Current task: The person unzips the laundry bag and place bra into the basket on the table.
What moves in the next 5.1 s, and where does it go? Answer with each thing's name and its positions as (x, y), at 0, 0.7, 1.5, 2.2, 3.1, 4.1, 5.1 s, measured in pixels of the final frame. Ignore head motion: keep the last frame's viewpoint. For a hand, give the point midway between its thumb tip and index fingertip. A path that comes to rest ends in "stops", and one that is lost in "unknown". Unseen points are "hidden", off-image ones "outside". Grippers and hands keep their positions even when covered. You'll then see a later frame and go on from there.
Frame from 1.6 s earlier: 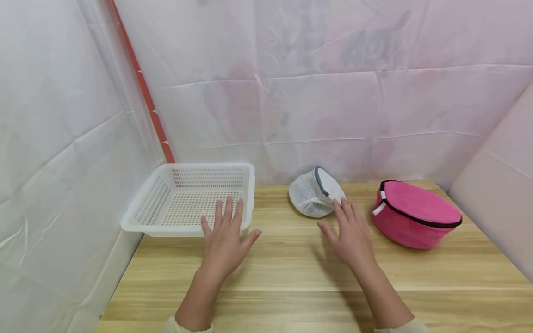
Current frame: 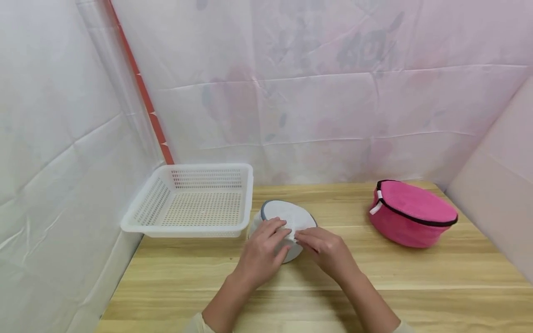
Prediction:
white mesh laundry bag with gray zipper: (283, 229) (282, 245) (283, 246) (283, 247) (282, 245) (281, 247) (283, 242)

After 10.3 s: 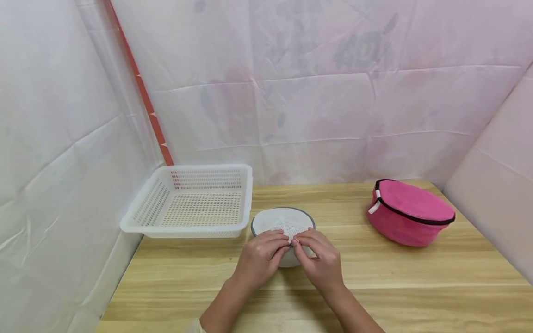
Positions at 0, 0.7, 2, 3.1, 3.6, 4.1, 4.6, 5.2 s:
left hand: (297, 250) (289, 246) (296, 248) (289, 243) (296, 248) (294, 247) (292, 245) (299, 247)
right hand: (303, 245) (310, 237) (303, 244) (305, 242) (299, 247) (308, 240) (312, 239) (300, 249)

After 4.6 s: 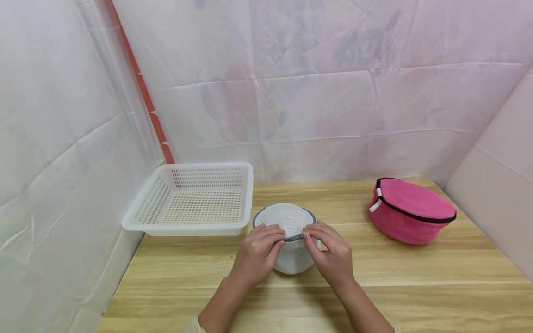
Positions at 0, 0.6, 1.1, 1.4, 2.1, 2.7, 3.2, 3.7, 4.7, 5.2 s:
right hand: (313, 237) (301, 247) (306, 245) (311, 240) (311, 240) (304, 245) (314, 237) (310, 240) (310, 240) (319, 234)

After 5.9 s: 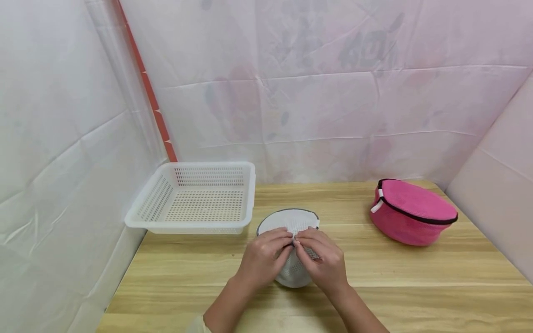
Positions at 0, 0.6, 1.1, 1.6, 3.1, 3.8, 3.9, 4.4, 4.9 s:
white mesh laundry bag with gray zipper: (291, 246) (291, 247) (292, 247) (291, 249) (290, 250) (287, 252) (288, 252) (282, 244) (286, 236)
left hand: (302, 247) (300, 247) (299, 247) (300, 245) (304, 251) (312, 257) (313, 259) (302, 249) (285, 230)
right hand: (305, 246) (313, 239) (317, 236) (308, 243) (318, 235) (314, 250) (314, 253) (310, 247) (315, 232)

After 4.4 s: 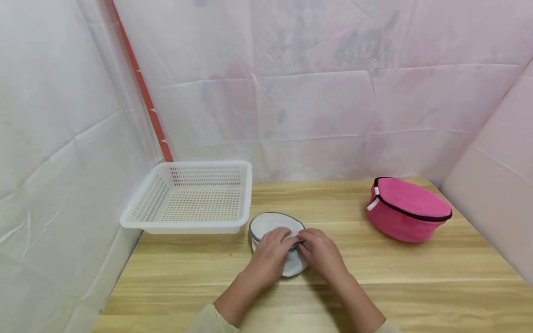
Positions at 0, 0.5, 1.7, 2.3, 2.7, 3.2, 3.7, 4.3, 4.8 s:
white mesh laundry bag with gray zipper: (280, 243) (284, 234) (286, 231) (286, 223) (286, 228) (284, 230) (284, 230) (284, 233) (285, 234)
left hand: (299, 247) (283, 229) (280, 242) (292, 238) (294, 236) (295, 236) (296, 235) (297, 239) (293, 221)
right hand: (307, 245) (312, 230) (310, 238) (304, 233) (303, 237) (307, 231) stops

